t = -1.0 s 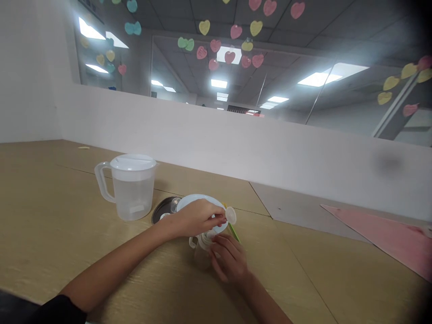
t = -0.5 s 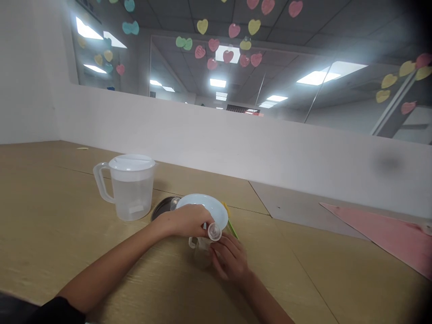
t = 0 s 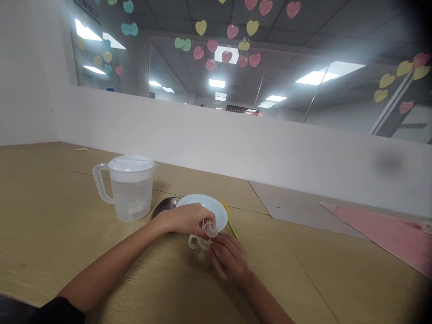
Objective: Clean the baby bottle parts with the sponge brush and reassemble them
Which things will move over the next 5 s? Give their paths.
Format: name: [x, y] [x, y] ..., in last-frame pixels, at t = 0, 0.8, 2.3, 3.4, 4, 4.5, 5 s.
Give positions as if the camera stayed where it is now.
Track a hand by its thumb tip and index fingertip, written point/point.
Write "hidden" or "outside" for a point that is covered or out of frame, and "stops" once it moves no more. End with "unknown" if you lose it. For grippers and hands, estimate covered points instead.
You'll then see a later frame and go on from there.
clear silicone nipple: [211, 229] hidden [233, 244] [231, 235] [236, 229] [223, 231] [224, 233]
white screw collar ring: hidden hidden [235, 250] [240, 245] [239, 238] [220, 234] [220, 233]
right hand: [213, 248]/[210, 248] [212, 252]/[207, 248] [223, 251]/[235, 229] [228, 244]/[234, 231] [228, 235]/[239, 227] [216, 237]/[222, 224] [216, 240]/[222, 224]

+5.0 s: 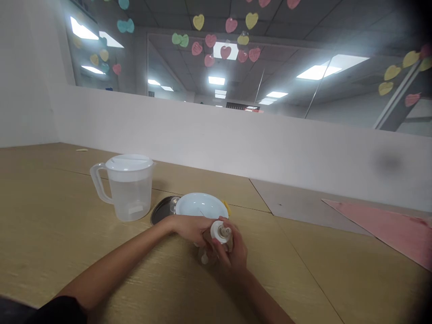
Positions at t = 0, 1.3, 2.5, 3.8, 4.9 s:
clear silicone nipple: [225, 231] [218, 226] [216, 228] stops
left hand: [214, 256]/[231, 247] [209, 250]/[228, 209] [211, 256]/[229, 210] [210, 248]/[232, 210] [212, 245]/[219, 229]
right hand: [216, 238]/[223, 222] [214, 237]/[217, 225] [216, 240]/[220, 228] [221, 250]/[214, 244] [214, 242]/[218, 226]

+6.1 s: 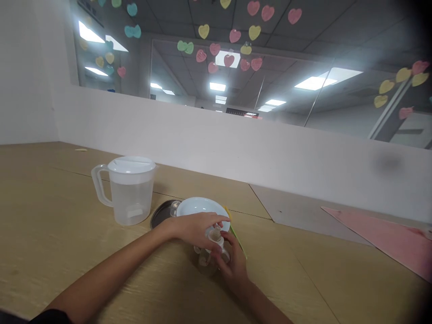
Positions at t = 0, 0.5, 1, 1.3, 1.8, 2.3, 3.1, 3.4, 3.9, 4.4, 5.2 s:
white screw collar ring: [215, 240] [214, 242] [215, 242] [215, 242] [213, 242] [212, 243] [211, 241] [211, 241] [211, 241] [210, 242] [207, 244]
left hand: [220, 250]/[231, 219] [212, 247]/[231, 220] [212, 248]/[232, 224] [218, 253]/[230, 223] [215, 252]/[229, 220] [210, 250]/[229, 225] [215, 250]/[228, 223] [213, 250]/[230, 227] [213, 250]/[228, 225] [205, 252]/[227, 225] [167, 207]/[167, 207]
right hand: [215, 250]/[221, 234] [214, 250]/[220, 235] [214, 251]/[221, 237] [214, 250]/[220, 236] [213, 251]/[221, 238] [211, 252]/[219, 240] [208, 252]/[222, 231] [209, 252]/[223, 230] [209, 252]/[219, 234] [207, 253]/[216, 234] [208, 254]/[213, 231]

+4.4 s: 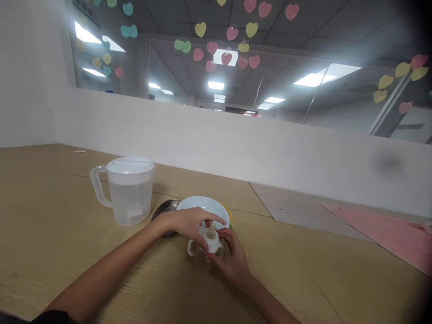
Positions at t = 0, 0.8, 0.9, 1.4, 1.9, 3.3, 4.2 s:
clear dome bottle cap: [175, 206] [175, 206] [175, 206] [173, 209] [175, 207] [218, 235] [216, 234]
left hand: [205, 250]/[227, 224] [167, 207]/[167, 207] [166, 209]/[167, 209] [168, 213]/[170, 212] [174, 209]/[175, 205] [212, 240]/[219, 226] [210, 249]/[216, 232]

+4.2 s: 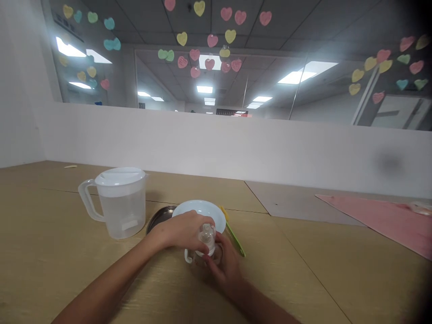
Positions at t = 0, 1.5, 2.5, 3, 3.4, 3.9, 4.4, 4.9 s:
clear dome bottle cap: [207, 235] [209, 236] [210, 237] [208, 237] [207, 228] [197, 215] [196, 222] hidden
left hand: [208, 252]/[214, 234] [208, 256]/[216, 226] [211, 256]/[213, 230] [209, 257]/[211, 229] [214, 241]/[210, 222] [194, 222]/[198, 208] [195, 230]/[196, 223] [212, 236]/[216, 229]

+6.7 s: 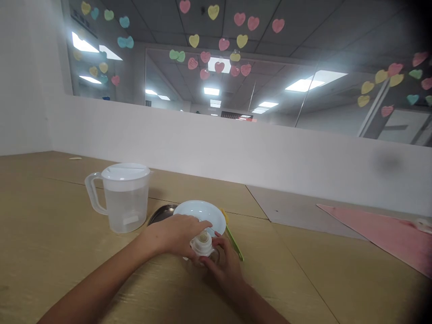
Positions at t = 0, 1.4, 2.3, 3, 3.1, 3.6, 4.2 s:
clear silicone nipple: [203, 237] [202, 206] [190, 183] [200, 191] [200, 191] [206, 199] [211, 208]
white screw collar ring: [203, 244] [206, 211] [199, 185] [202, 196] [202, 196] [204, 202] [201, 210]
weighted bottle straw: hidden [205, 233] [206, 207] [205, 217] [205, 217] [202, 224] [202, 229]
left hand: [204, 261]/[210, 235] [209, 221]/[216, 193] [204, 189]/[198, 174] [208, 202]/[204, 190] [208, 202]/[204, 190] [209, 209]/[210, 198] [206, 213]/[208, 207]
right hand: [203, 255]/[211, 243] [207, 255]/[213, 230] [207, 202]/[207, 199] [207, 216]/[206, 213] [207, 217]/[206, 213] [208, 224]/[204, 223] [205, 208]/[206, 208]

